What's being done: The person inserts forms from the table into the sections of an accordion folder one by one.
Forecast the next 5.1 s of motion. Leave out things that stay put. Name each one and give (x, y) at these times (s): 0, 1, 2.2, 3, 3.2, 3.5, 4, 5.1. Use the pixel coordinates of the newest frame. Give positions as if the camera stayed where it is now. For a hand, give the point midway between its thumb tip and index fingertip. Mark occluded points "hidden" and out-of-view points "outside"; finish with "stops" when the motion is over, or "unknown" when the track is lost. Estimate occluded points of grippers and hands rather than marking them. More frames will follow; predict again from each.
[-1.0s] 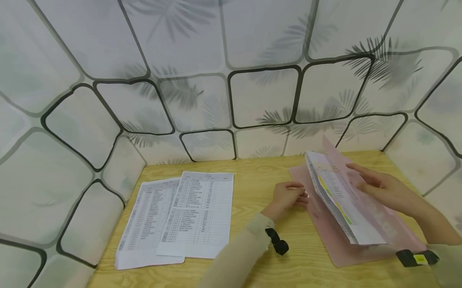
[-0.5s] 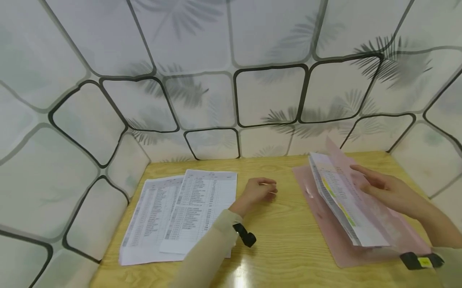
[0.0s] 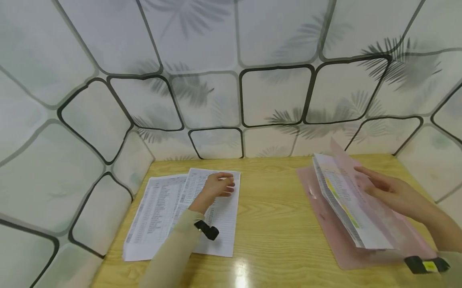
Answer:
printed white paper form: (207, 210) (207, 210) (207, 209) (219, 206) (225, 205) (236, 206) (257, 203) (286, 202)
left hand: (233, 177) (182, 186) (183, 195) (194, 194) (199, 193) (211, 193) (230, 188) (256, 185)

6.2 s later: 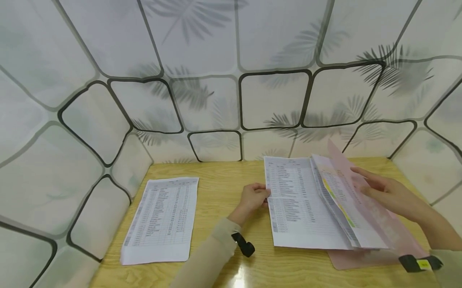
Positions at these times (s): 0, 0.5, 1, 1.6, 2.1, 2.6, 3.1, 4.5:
printed white paper form: (302, 201) (308, 202) (316, 205) (321, 208) (327, 209) (331, 209) (334, 208) (338, 208)
left hand: (270, 191) (276, 192) (284, 194) (290, 195) (296, 196) (302, 198) (306, 197) (314, 197)

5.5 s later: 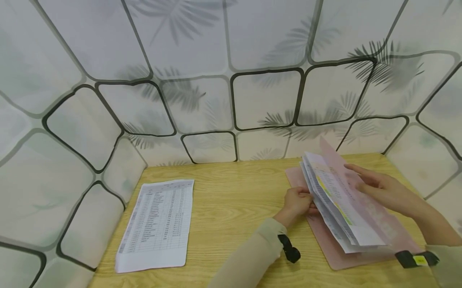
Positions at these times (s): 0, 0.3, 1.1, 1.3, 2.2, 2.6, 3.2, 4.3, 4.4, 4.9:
printed white paper form: (158, 222) (158, 222) (158, 222) (158, 222) (158, 222) (158, 222) (158, 222) (167, 222) (170, 222) (174, 224)
left hand: (314, 195) (309, 193) (282, 187) (268, 184) (211, 187) (187, 192) (152, 197) (140, 210) (141, 212) (144, 212)

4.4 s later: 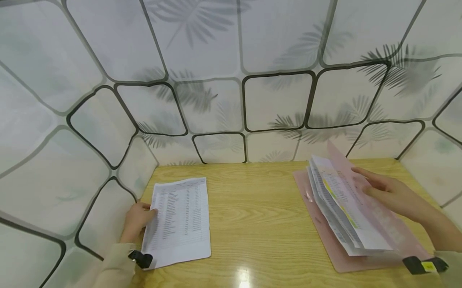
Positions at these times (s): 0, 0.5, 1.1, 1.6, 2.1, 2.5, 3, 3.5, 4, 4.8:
printed white paper form: (179, 220) (183, 221) (200, 214) (219, 208) (238, 209) (257, 211) (273, 211) (274, 210) (276, 206) (279, 202)
left hand: (152, 209) (155, 209) (174, 202) (194, 197) (213, 194) (230, 193) (244, 191) (245, 190) (246, 187) (247, 182)

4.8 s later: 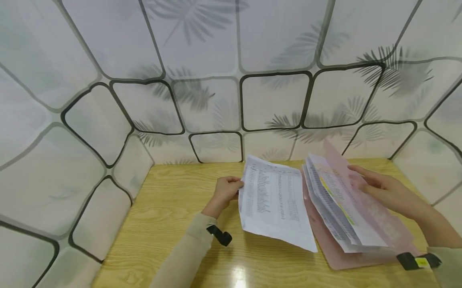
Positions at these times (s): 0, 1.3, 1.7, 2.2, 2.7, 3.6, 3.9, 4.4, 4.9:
printed white paper form: (275, 201) (280, 208) (282, 201) (285, 206) (291, 202) (300, 209) (306, 209) (313, 210) (319, 210)
left hand: (244, 182) (250, 187) (251, 184) (253, 184) (258, 187) (269, 195) (274, 196) (280, 196) (286, 197)

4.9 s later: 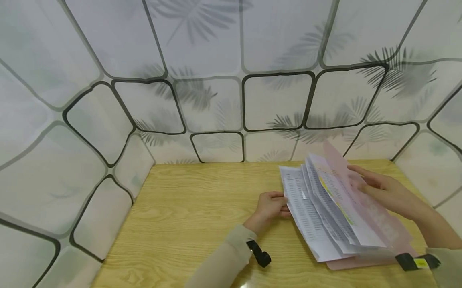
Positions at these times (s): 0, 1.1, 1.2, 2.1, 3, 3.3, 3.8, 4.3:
pink accordion folder: (358, 211) (358, 212) (358, 212) (357, 211) (356, 212) (356, 213) (354, 212) (344, 215)
printed white paper form: (320, 211) (326, 211) (326, 211) (330, 211) (332, 212) (332, 212) (331, 212) hidden
left hand: (287, 197) (295, 199) (296, 199) (303, 199) (307, 197) (309, 200) (307, 199) (291, 195)
right hand: (351, 174) (351, 174) (351, 174) (350, 174) (351, 174) (350, 175) (348, 174) (327, 184)

